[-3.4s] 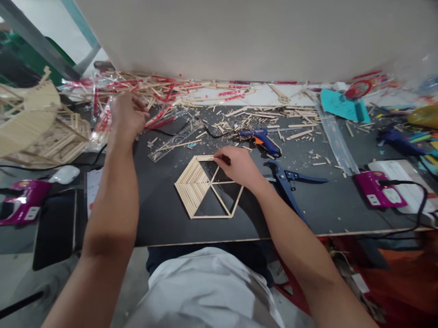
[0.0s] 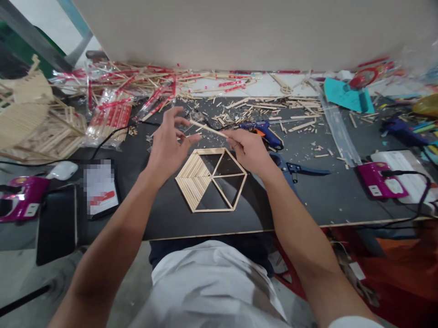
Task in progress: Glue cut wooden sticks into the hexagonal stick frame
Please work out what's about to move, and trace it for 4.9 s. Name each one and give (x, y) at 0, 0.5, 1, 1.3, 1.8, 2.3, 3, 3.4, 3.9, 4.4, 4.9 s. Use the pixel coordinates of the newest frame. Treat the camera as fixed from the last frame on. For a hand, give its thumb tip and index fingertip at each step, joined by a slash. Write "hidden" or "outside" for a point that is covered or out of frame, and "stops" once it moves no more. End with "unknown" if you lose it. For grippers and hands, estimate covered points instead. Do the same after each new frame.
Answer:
wooden stick: (211, 130) (210, 143) (211, 149) stops
left hand: (200, 137)/(191, 114) (193, 143)/(198, 146) (195, 147)/(197, 149) (196, 150)/(198, 152) (199, 151)/(198, 152) (201, 153)/(197, 151) (202, 153)/(197, 151) (201, 153)/(197, 152) (207, 155)/(212, 156) (205, 156)/(210, 156) (203, 154)/(208, 154)
right hand: (227, 138)/(217, 136) (228, 143)/(219, 143) (229, 149)/(227, 153) (229, 152)/(227, 156) (227, 155)/(226, 157) (228, 155)/(227, 156) (225, 155)/(226, 156) (224, 156)/(225, 156) (219, 154)/(220, 156) (217, 154)/(220, 157) (215, 154)/(216, 157)

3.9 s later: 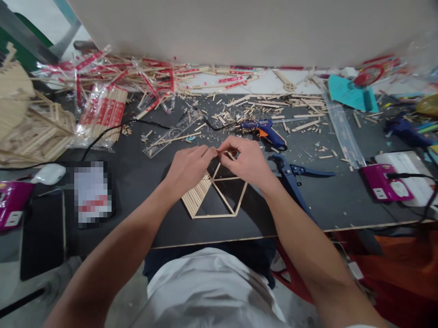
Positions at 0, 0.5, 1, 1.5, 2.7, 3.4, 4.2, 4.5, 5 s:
wooden stick: (217, 153) (216, 154) (213, 153) (227, 145) (205, 115) (213, 130) stops
blue cutting pliers: (292, 173) (292, 173) (292, 173) (292, 181) (224, 157) (213, 155) (210, 155) stops
left hand: (207, 157)/(212, 157) (205, 158)/(211, 157) (203, 156)/(208, 156) (205, 154)/(208, 155) (188, 138)/(192, 142) (197, 143)/(197, 150) (196, 144)/(196, 150) stops
right hand: (220, 156)/(221, 158) (219, 156)/(221, 160) (216, 156)/(217, 159) (269, 167)/(274, 152) (223, 160)/(234, 174) (216, 160)/(222, 172) (214, 161)/(220, 173) (215, 161)/(220, 172) (206, 156)/(216, 177)

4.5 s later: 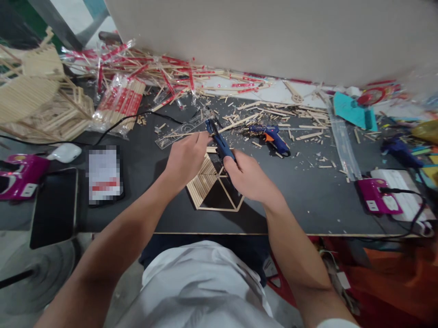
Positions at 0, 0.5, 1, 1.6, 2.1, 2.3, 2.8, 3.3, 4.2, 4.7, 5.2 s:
wooden stick: (226, 128) (224, 129) (218, 136) (209, 143) (206, 141) (204, 140) (201, 137) (218, 144) (218, 151) stops
blue cutting pliers: (223, 149) (221, 148) (217, 155) (213, 164) (205, 159) (204, 163) (273, 163) (282, 172) (287, 172) stops
left hand: (209, 139)/(207, 145) (205, 139)/(205, 145) (199, 147)/(197, 150) (190, 154)/(186, 159) (187, 153)/(181, 161) (183, 148)/(180, 161) (194, 143)/(194, 147) (212, 146)/(209, 147) (203, 143)/(203, 145) (210, 149)/(205, 149) (206, 148)/(205, 148)
right hand: (224, 156)/(227, 167) (217, 150)/(223, 172) (213, 154)/(225, 180) (203, 158)/(219, 184) (199, 158)/(214, 184) (198, 163)/(212, 188) (270, 171)/(277, 171) (278, 174)/(282, 164) (229, 154)/(229, 156) stops

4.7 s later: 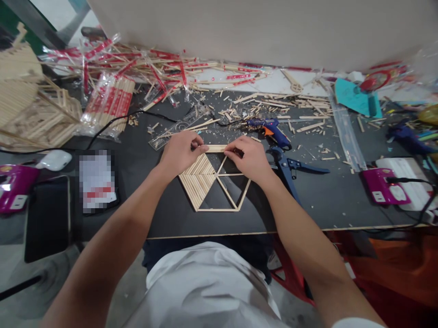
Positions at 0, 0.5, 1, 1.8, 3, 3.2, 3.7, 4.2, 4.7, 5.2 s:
wooden stick: (216, 149) (215, 149) (216, 149) (217, 149) (215, 150) (215, 149) (213, 149) (219, 149) (207, 126) (202, 123)
blue hot glue gun: (271, 128) (271, 128) (271, 128) (271, 128) (271, 128) (271, 128) (271, 128) (271, 128) (269, 128) (263, 121)
left hand: (207, 148)/(202, 147) (203, 146)/(201, 147) (205, 145)/(201, 147) (207, 148)/(202, 148) (206, 148)/(201, 147) (206, 148)/(202, 147) (202, 145)/(201, 147) (216, 152)/(213, 152) (201, 135)/(203, 136) (198, 132)/(199, 132)
right hand: (226, 152)/(225, 154) (224, 152)/(224, 154) (225, 152)/(224, 154) (234, 151)/(229, 150) (225, 151)/(226, 153) (226, 151)/(226, 153) (225, 150)/(226, 153) (224, 150)/(225, 153) (261, 136)/(274, 130) (260, 138)/(266, 123)

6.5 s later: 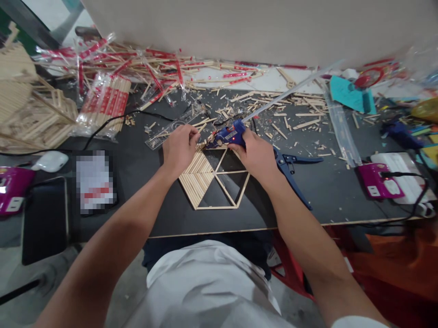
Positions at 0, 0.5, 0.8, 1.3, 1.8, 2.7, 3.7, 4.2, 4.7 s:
blue hot glue gun: (233, 134) (237, 132) (235, 134) (233, 134) (235, 134) (253, 127) (262, 135) (263, 135) (272, 122)
right hand: (228, 141)/(235, 134) (232, 140)/(239, 131) (228, 142)/(236, 133) (226, 148)/(237, 135) (235, 147)/(236, 138) (239, 144)/(251, 131) (260, 146)/(258, 138) (260, 146)/(257, 138) (255, 140)/(268, 132)

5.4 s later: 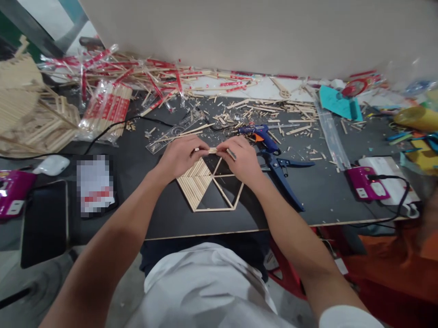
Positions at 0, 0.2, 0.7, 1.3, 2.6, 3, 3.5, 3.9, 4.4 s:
left hand: (209, 151)/(208, 152) (200, 143)/(202, 146) (200, 146)/(200, 147) (205, 150)/(201, 147) (202, 148)/(200, 147) (204, 152)/(201, 150) (203, 153)/(200, 151) (180, 135)/(183, 133) (183, 137)/(184, 137)
right hand: (216, 150)/(214, 153) (220, 149)/(219, 152) (220, 152)/(218, 154) (220, 152)/(218, 155) (219, 152)/(219, 152) (222, 150)/(220, 151) (220, 151)/(224, 150) (235, 143)/(234, 146) (242, 141)/(240, 144)

